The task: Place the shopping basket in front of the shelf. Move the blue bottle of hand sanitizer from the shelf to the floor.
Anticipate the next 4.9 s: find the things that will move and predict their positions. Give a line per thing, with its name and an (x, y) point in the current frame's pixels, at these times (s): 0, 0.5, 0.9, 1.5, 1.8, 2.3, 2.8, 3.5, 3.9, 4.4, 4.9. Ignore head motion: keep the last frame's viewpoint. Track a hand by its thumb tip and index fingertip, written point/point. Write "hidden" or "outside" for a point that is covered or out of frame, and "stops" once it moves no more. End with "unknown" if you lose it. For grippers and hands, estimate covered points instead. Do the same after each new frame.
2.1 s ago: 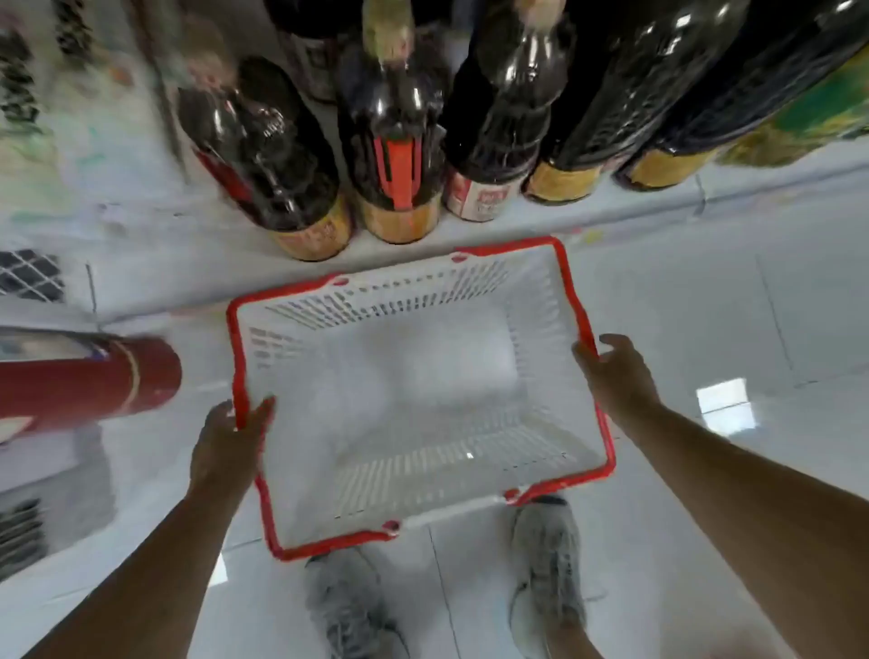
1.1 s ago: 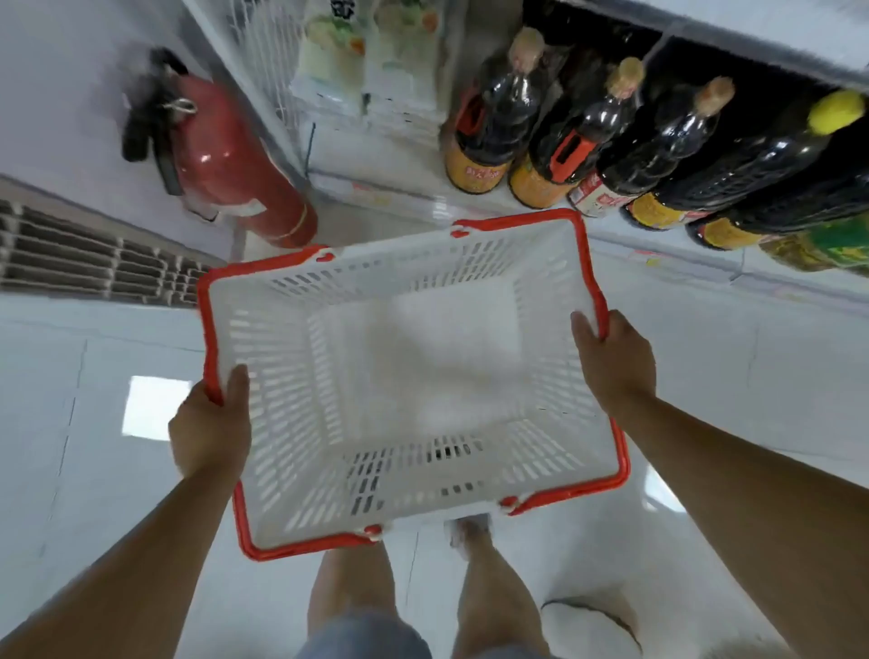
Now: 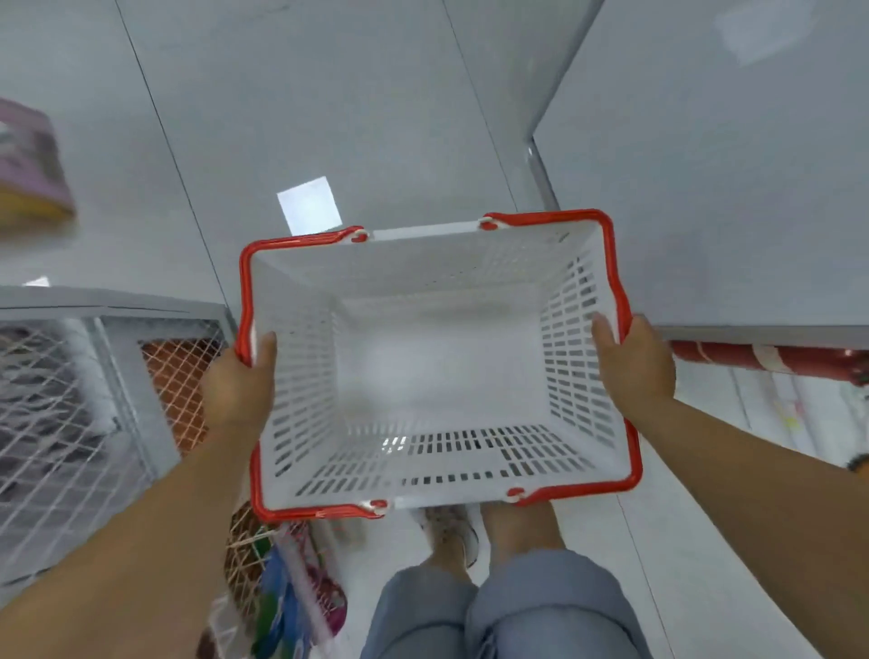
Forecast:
white shopping basket with red handles: (440, 364) outside outside outside outside outside outside outside stops
left hand: (268, 335)/(268, 362) outside/(111, 18) outside outside outside outside outside outside outside outside outside
right hand: (599, 312)/(605, 334) outside outside outside outside outside outside outside outside outside outside

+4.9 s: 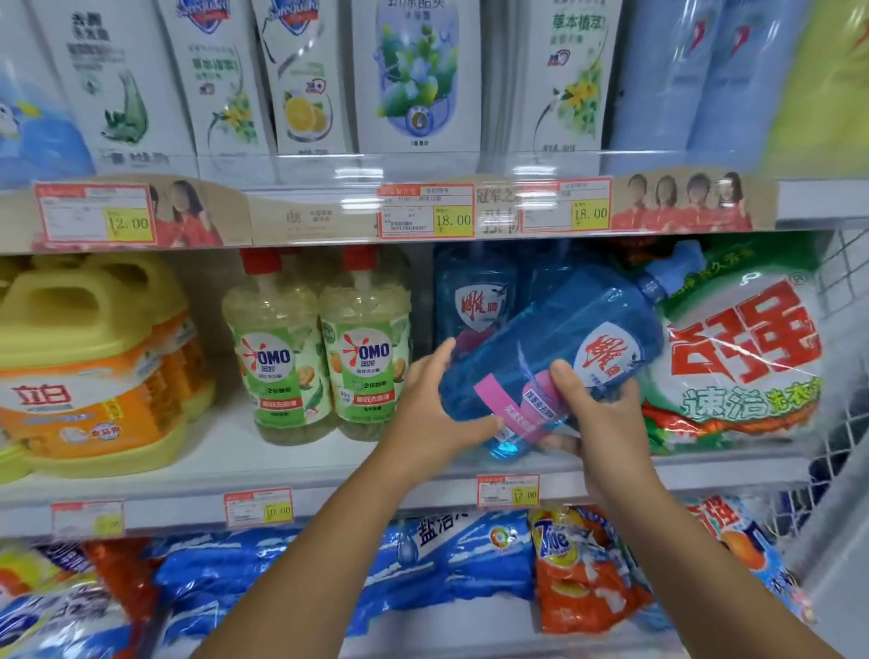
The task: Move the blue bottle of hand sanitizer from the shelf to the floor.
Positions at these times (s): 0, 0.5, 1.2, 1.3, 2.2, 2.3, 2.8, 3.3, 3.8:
blue pump bottle: (559, 356) (388, 469) (247, 592) (233, 573) (293, 553) (290, 558) (317, 548) (296, 547) (305, 618)
left hand: (507, 424)/(458, 336) (358, 613)/(311, 507) outside/(196, 582) outside/(180, 569) outside/(241, 568) outside/(252, 577) outside/(272, 521) outside/(249, 535) outside/(288, 598)
right hand: (554, 368)/(580, 353) (390, 484)/(471, 396) (194, 615)/(291, 431) (174, 594)/(290, 422) (263, 580)/(343, 409) (260, 581)/(333, 414) (289, 547)/(380, 389) (271, 548)/(358, 407) (322, 573)/(347, 460)

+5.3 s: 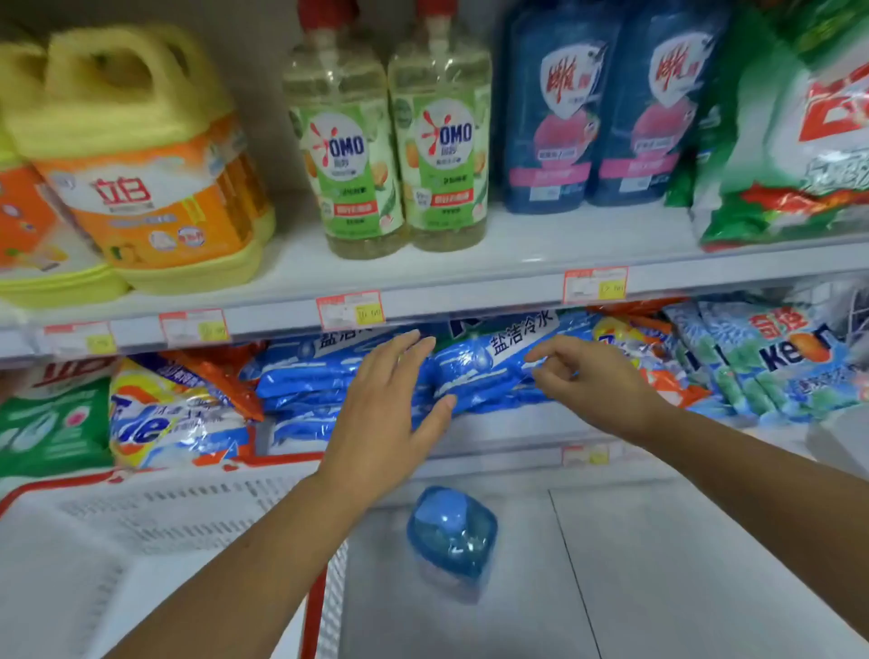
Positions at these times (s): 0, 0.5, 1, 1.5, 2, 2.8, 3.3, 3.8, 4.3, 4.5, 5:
blue pump bottle: (656, 102) (708, 62) (696, 71) (704, 78) (686, 89) (533, 232) (506, 256) (466, 228) (444, 241) (464, 232) (480, 231)
left hand: (450, 396)/(430, 342) (613, 249)/(563, 207) (612, 250)/(563, 231) (611, 248)/(568, 221) (600, 263)/(543, 181) (516, 384)/(465, 297) (472, 383)/(439, 289) (466, 358)/(395, 254) (453, 358)/(386, 273) (446, 378)/(405, 267) (477, 381)/(413, 254)
right hand: (537, 374)/(525, 366) (662, 123)/(724, 48) (651, 142)/(713, 77) (644, 119)/(715, 67) (647, 109)/(683, 87) (560, 195)/(594, 146) (535, 188)/(520, 148) (511, 177)/(536, 97) (494, 210)/(546, 100) (531, 198)/(528, 116) (491, 186)/(531, 116)

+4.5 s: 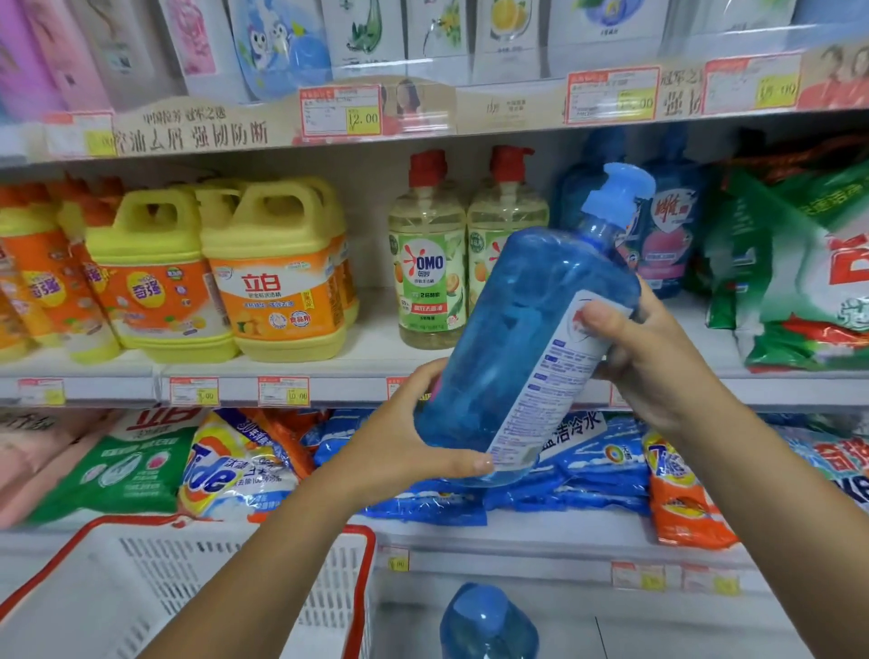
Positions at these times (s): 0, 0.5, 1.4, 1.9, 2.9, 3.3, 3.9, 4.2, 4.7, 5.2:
blue pump bottle: (532, 342) (540, 343) (594, 493) (588, 648) hidden hidden hidden (602, 624) stops
blue pump bottle: (587, 197) (587, 197) (587, 197) (587, 197) (587, 197) (618, 231) (685, 233) (667, 283) (544, 356) (531, 337)
left hand: (499, 461)/(471, 362) (526, 468)/(479, 352) (544, 616)/(522, 494) (518, 632)/(514, 581) (627, 360)/(610, 333) (629, 359)/(597, 351) (621, 342)/(568, 336) (607, 372)/(575, 322) (555, 470)/(492, 376) (533, 445)/(473, 341)
right hand: (579, 320)/(577, 258) (548, 308)/(579, 257) (611, 511)/(598, 412) outside/(584, 597) (625, 278)/(648, 242) (593, 266)/(631, 233) (660, 239)/(684, 239) (639, 299)/(632, 298) (529, 324)/(597, 267) (535, 311)/(589, 229)

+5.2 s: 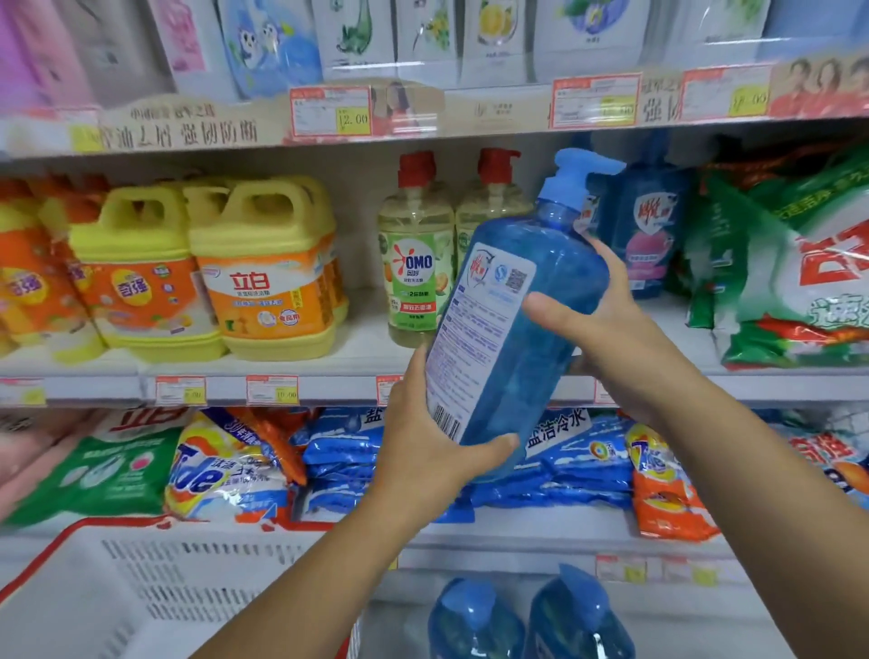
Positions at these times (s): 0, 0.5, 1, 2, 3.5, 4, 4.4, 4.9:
blue pump bottle: (516, 333) (525, 368) (546, 365) (570, 346) (669, 618) (681, 619) stops
blue pump bottle: (649, 224) (649, 224) (649, 224) (649, 224) (649, 224) (649, 224) (649, 224) (660, 193)
left hand: (519, 440)/(460, 338) (519, 467)/(494, 387) (529, 482)/(511, 386) (583, 478)/(517, 352) (614, 603)/(609, 549) (636, 544)/(631, 500) (621, 358)/(604, 331) (610, 356)/(580, 363)
right hand: (520, 309)/(573, 230) (560, 333)/(548, 273) (568, 322)/(562, 273) (623, 305)/(602, 244) (654, 633)/(660, 564) (703, 552)/(682, 526) (690, 275)/(689, 252) (617, 255)/(660, 238)

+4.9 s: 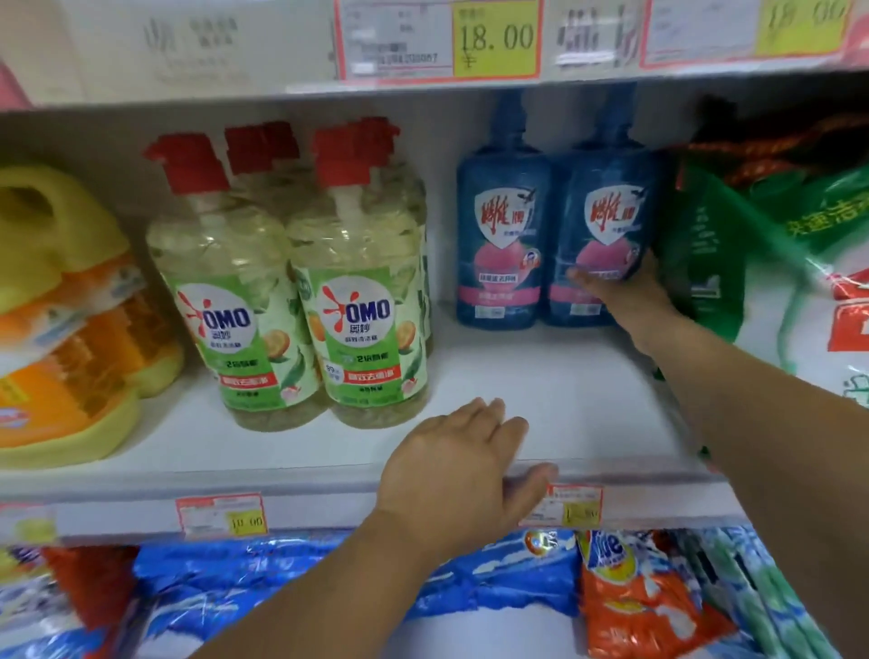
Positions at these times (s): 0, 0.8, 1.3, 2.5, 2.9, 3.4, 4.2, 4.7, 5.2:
blue pump bottle: (604, 228) (595, 280) (555, 309) (396, 462) (410, 411) (414, 418) (426, 447) (384, 530) outside
left hand: (539, 455)/(505, 442) (549, 465)/(518, 422) (511, 476)/(430, 360) outside/(256, 616) outside/(188, 566) outside/(182, 597) outside/(214, 537) outside outside
right hand: (564, 272)/(623, 244) (572, 310)/(658, 240) (528, 439)/(618, 271) outside/(279, 414) (162, 627)/(334, 405) (253, 631)/(391, 365) outside/(313, 389) outside/(242, 621) outside

